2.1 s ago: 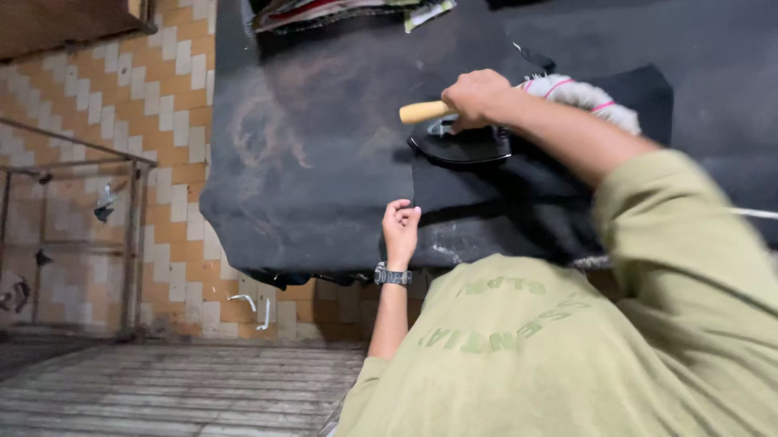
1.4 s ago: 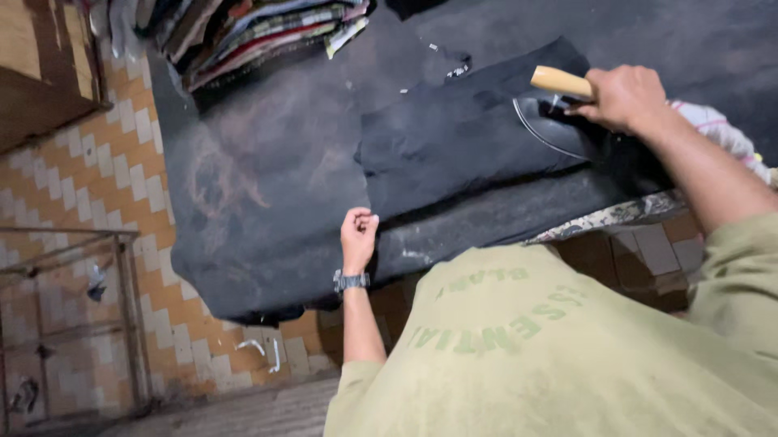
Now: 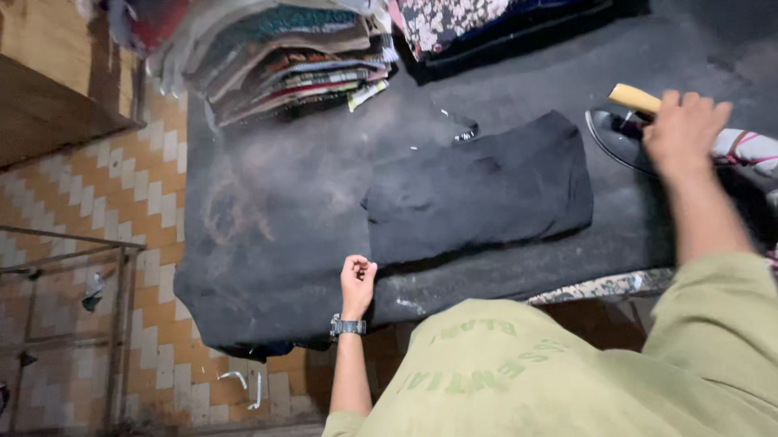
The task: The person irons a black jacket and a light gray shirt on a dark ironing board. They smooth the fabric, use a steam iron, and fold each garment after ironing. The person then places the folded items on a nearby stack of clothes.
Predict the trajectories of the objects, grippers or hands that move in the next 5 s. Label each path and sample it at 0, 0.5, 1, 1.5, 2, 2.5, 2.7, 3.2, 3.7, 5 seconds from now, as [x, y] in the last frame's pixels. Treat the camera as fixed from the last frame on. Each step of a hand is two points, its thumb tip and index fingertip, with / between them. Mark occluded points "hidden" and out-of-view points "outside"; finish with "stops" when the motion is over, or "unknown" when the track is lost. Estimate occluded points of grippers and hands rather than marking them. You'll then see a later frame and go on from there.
black steam iron with wooden handle: [635, 134] [652, 122] stops
black jacket with silver zipper: [477, 194] [480, 185] [451, 97] [468, 186] [472, 186] [473, 187] [469, 187] [469, 188] [467, 188] [460, 190]
left hand: [375, 263]/[367, 260] [375, 209]/[365, 209] [411, 199]/[411, 157] [426, 247]/[440, 223] [389, 178]/[372, 176] [408, 158]/[400, 163] [414, 165]/[405, 168] [390, 169]/[375, 169] [362, 156]/[352, 149] [479, 246]/[468, 219]
right hand: [635, 127]/[664, 110] [399, 212]/[393, 202] [531, 22]/[490, 17] [575, 203]/[574, 199] [474, 210]/[480, 191] [460, 219]/[467, 194] [460, 223]/[467, 197] [459, 224]/[467, 199] [461, 223]/[469, 198] [471, 132]/[474, 125]

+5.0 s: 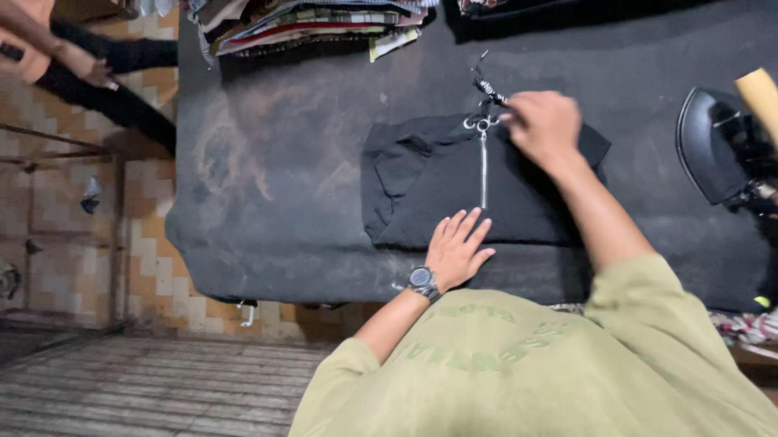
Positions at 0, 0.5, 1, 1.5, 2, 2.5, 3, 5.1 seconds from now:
black steam iron with wooden handle: [725, 142] [732, 136] [551, 128] [555, 111] [470, 133] [405, 135] [462, 197] [557, 107]
left hand: [491, 250]/[486, 220] [448, 170]/[436, 139] [446, 147]/[429, 119] [386, 159]/[374, 148] [396, 233]/[390, 225] [389, 238]/[386, 235] [400, 240]/[374, 213] [385, 228]/[365, 199]
right hand: [511, 117]/[516, 110] [746, 119]/outside [562, 117]/[574, 96] [550, 106]/[582, 88] [475, 135]/[489, 112] [398, 138]/[413, 116] [475, 210]/[486, 179] [532, 113]/[564, 89]

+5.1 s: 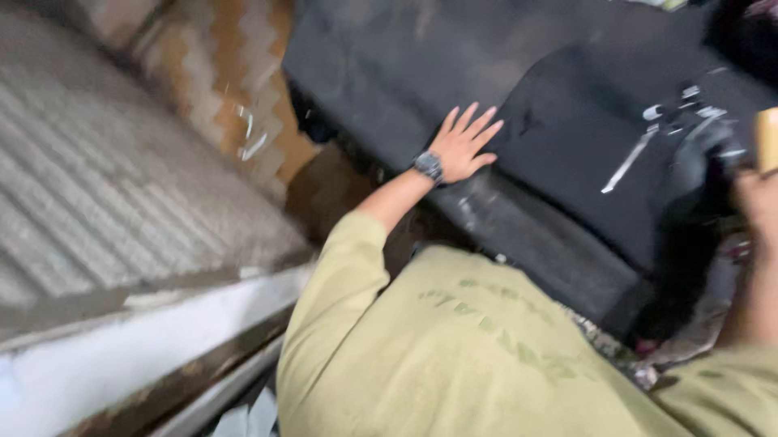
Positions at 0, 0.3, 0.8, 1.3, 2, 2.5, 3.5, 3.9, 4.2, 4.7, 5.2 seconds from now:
black steam iron with wooden handle: [723, 176] [640, 222] outside outside stops
black jacket with silver zipper: [620, 152] [620, 152] [620, 152] [612, 174] [612, 171] [731, 215] outside stops
left hand: [494, 157]/[501, 119] [485, 151]/[492, 116] [490, 134]/[481, 110] [525, 116]/[494, 97] [538, 129]/[532, 125] [679, 94]/[690, 93] outside [563, 262]/[560, 258] [503, 308]/[500, 304] [494, 331]/[489, 329] [486, 360]/[474, 356]
right hand: [703, 164]/[745, 166] [639, 233]/[674, 222] outside [669, 250]/[725, 269] [683, 234]/[678, 234] outside outside [645, 314]/[668, 311] [585, 332]/[610, 325] [539, 344]/[556, 336] [535, 354]/[550, 349]

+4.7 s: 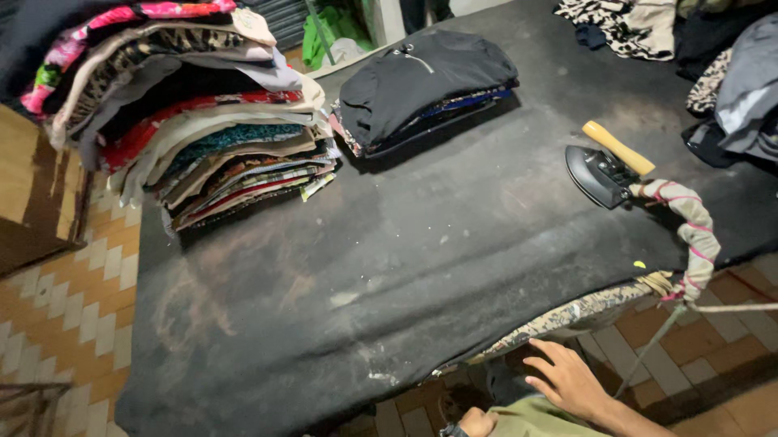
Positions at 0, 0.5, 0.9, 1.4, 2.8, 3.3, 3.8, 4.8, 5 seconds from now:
light gray long-sleeved shirt: [751, 91] [751, 91] [751, 91] [751, 91] outside [501, 176] [341, 314] [401, 233] [402, 235]
left hand: [514, 410]/[513, 412] outside [533, 404]/[525, 422] [510, 346]/[519, 359] [451, 254]/[433, 243] [446, 218]/[435, 210] [356, 233]/[352, 222] [340, 313]/[309, 295] [348, 306]/[314, 299]
right hand: [531, 381]/[528, 360] [540, 390]/[539, 373] [547, 376]/[547, 361] [746, 133]/[772, 127] outside unknown

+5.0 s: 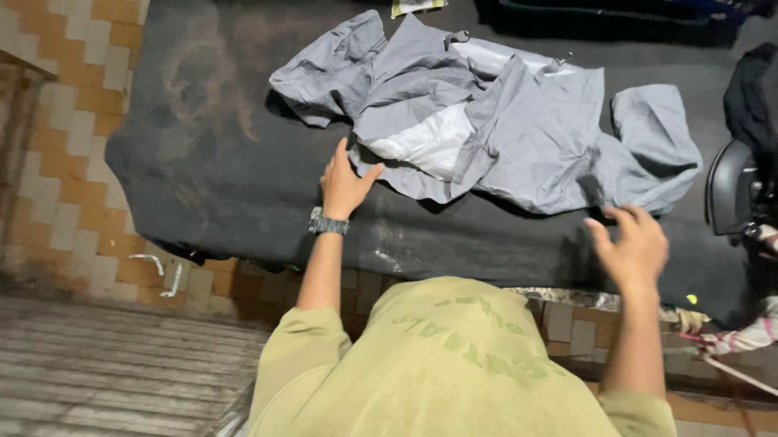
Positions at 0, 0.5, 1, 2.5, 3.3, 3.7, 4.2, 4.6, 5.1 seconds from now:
light gray long-sleeved shirt: [480, 127] [499, 173] [496, 191] [508, 201] [492, 203] [485, 194] [499, 220] [497, 261] [535, 356]
left hand: [380, 170]/[348, 142] [399, 232]/[399, 218] [461, 246]/[457, 221] [509, 189]/[514, 164] [424, 219]/[426, 200] [367, 209]/[352, 201] [357, 203]/[361, 193] [335, 217]/[320, 191] [345, 188]/[331, 152]
right hand: [588, 221]/[607, 214] [600, 271]/[597, 255] [514, 256]/[546, 237] [478, 310]/[479, 293] [568, 276]/[581, 269] [578, 247]/[577, 242] [647, 247]/[647, 270] [682, 289]/[672, 297] outside

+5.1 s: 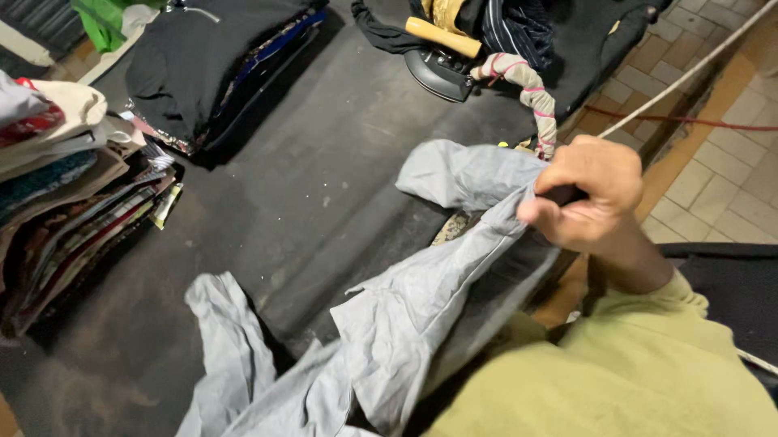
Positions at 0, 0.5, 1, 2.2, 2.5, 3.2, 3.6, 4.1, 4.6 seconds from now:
light gray long-sleeved shirt: [389, 328] [367, 299] [363, 260] [386, 282] [402, 298] [328, 239] [317, 235] [293, 230] [313, 226]
left hand: [222, 365]/[183, 360] [211, 367]/[206, 379] [275, 285]/[258, 291] [302, 388]/[288, 379] [303, 410]/[287, 433] [242, 252]/[228, 252] [236, 333]/[209, 340] [154, 378]/[119, 391] [272, 325]/[276, 329]
right hand: [511, 218]/[537, 193] [432, 186]/[430, 175] [382, 181]/[383, 159] [474, 198]/[483, 191] [486, 176]/[492, 167] [344, 147]/[340, 141] [426, 170]/[421, 126] [421, 95]/[415, 85] [396, 210]/[407, 187]

